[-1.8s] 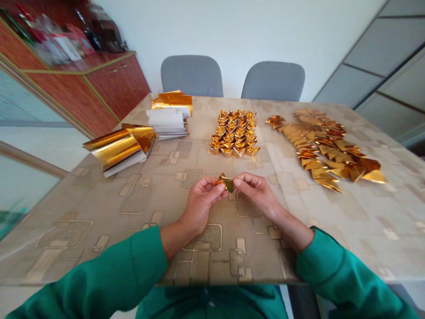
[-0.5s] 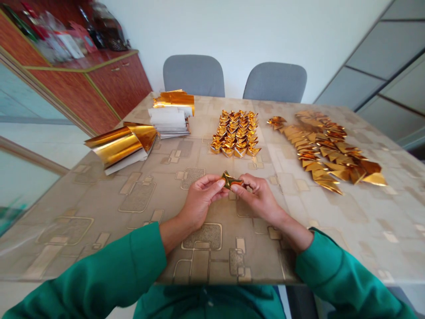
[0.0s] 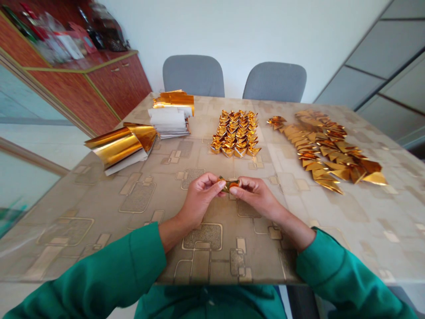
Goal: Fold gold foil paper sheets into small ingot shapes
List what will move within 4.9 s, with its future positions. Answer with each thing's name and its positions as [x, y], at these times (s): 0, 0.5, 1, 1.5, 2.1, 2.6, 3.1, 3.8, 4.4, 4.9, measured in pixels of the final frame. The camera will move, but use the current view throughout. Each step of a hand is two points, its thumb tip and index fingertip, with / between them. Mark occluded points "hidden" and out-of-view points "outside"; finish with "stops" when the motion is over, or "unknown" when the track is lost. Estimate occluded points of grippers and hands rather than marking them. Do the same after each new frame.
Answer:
small gold foil ingot: [228, 185] [228, 186] [228, 183] [231, 179] [231, 181] [235, 189] [234, 189] [233, 191] [235, 201] [229, 195]
left hand: [229, 183]/[221, 188] [228, 183]/[221, 188] [229, 184]/[223, 185] [229, 185]/[223, 185] [228, 184]/[224, 185] [234, 192]/[233, 194] [233, 192]/[233, 194] [229, 195]/[225, 195] [232, 197]/[229, 194] [228, 188]/[225, 184]
right hand: [231, 188]/[237, 197] [233, 184]/[236, 198] [232, 186]/[242, 197] [236, 184]/[239, 184] [231, 187]/[236, 189] [240, 183]/[236, 190] [237, 190]/[241, 198] [239, 189]/[249, 199] [240, 191]/[251, 201] [238, 190]/[235, 193]

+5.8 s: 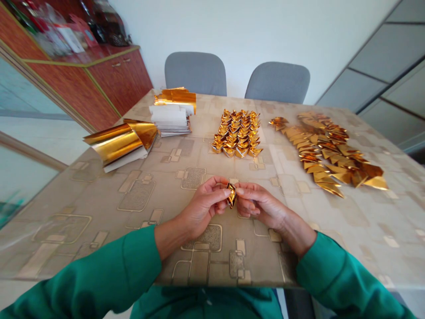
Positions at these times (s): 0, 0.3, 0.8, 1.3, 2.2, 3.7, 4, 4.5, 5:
small gold foil ingot: [231, 195] [230, 196] [230, 193] [237, 190] [227, 178] [237, 188] [231, 179] [256, 159] [253, 155]
left hand: [235, 192]/[228, 186] [234, 190]/[226, 186] [232, 191]/[227, 185] [234, 192]/[228, 186] [223, 182]/[220, 172] [236, 192]/[232, 184] [230, 184]/[223, 177] [230, 191]/[231, 183] [228, 191]/[231, 184]
right hand: [236, 191]/[241, 199] [235, 190]/[241, 199] [232, 193]/[231, 194] [237, 192]/[234, 189] [232, 194]/[233, 186] [236, 187]/[239, 188] [233, 188]/[236, 180] [261, 162]/[258, 161] [260, 158]/[258, 154]

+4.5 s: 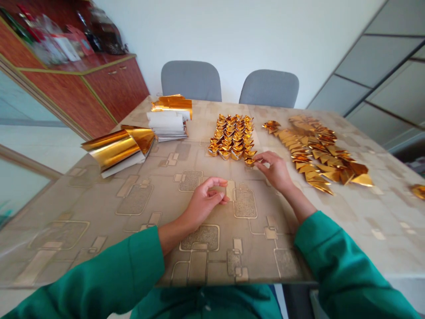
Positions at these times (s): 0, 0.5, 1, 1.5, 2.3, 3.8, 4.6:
gold foil paper sheet: hidden hidden [119, 145] [114, 151] [169, 169] [223, 196] [223, 200]
left hand: [226, 192]/[227, 185] [225, 192]/[227, 186] [128, 160]/[125, 149] [117, 158]/[112, 164] [169, 172]/[167, 168] [207, 203]/[215, 193] [224, 238]/[225, 207]
right hand: [255, 163]/[253, 162] [255, 159]/[253, 156] [256, 166]/[255, 165] [248, 171]/[247, 171] [242, 180]/[238, 170] [235, 194]/[239, 198] [232, 194]/[238, 195]

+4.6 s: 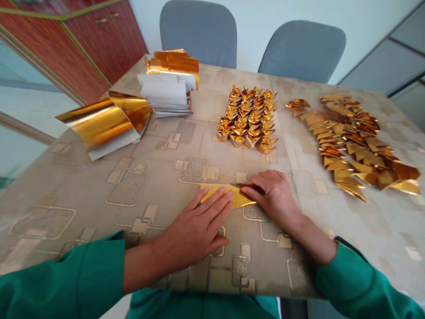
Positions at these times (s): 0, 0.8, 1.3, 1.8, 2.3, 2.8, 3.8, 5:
left hand: [229, 240]/[233, 205] [228, 246]/[233, 212] [228, 246]/[234, 211] [199, 250]/[212, 216] [210, 246]/[211, 216] [212, 227]/[219, 212] [209, 207]/[208, 206] [213, 214]/[223, 206]
right hand: [242, 189]/[248, 191] [245, 185]/[252, 190] [242, 225]/[237, 213] [250, 217]/[244, 210] [259, 213]/[252, 211] [268, 209]/[263, 206] [227, 212]/[233, 214] [227, 202]/[234, 206]

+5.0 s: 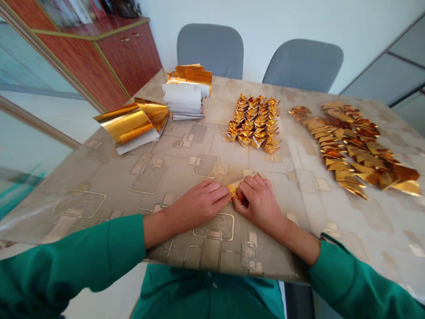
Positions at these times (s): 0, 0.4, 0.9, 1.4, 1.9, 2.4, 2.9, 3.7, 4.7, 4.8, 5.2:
gold foil paper sheet: [235, 189] [241, 187] [239, 188] [242, 187] [242, 183] [239, 181] [238, 178] [236, 187] [236, 185] stops
left hand: [223, 203]/[231, 198] [216, 207]/[231, 201] [191, 199]/[214, 196] [218, 211]/[234, 202] [227, 197]/[228, 187] [227, 185]/[225, 185] [228, 184]/[229, 185] [232, 205]/[234, 190] [235, 206]/[234, 197] [234, 206]/[234, 199] [234, 206]/[237, 201]
right hand: [235, 195]/[241, 199] [240, 204]/[235, 202] [243, 209]/[234, 202] [246, 214]/[237, 206] [259, 195]/[251, 191] [249, 195]/[252, 190] [253, 193]/[247, 190] [235, 202]/[239, 203] [235, 192]/[238, 196] [236, 193]/[238, 194] [240, 190]/[246, 186]

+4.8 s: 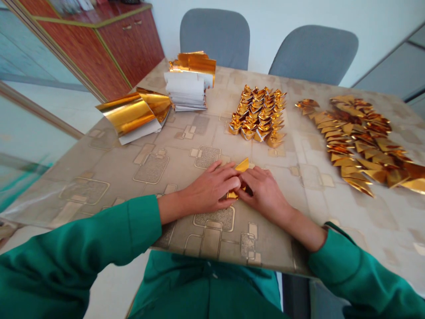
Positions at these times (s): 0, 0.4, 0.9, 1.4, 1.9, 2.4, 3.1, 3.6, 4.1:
left hand: [234, 199]/[235, 192] [235, 199]/[238, 194] [233, 199]/[237, 194] [230, 203]/[236, 196] [221, 208]/[235, 200] [218, 234]/[233, 206] [218, 245]/[229, 211] [237, 207]/[230, 204] [227, 187]/[230, 169]
right hand: [237, 186]/[239, 187] [241, 184]/[248, 180] [246, 199]/[243, 199] [248, 210]/[241, 196] [247, 208]/[240, 196] [249, 203]/[241, 194] [248, 205]/[241, 195] [234, 162]/[235, 166] [242, 171]/[237, 171]

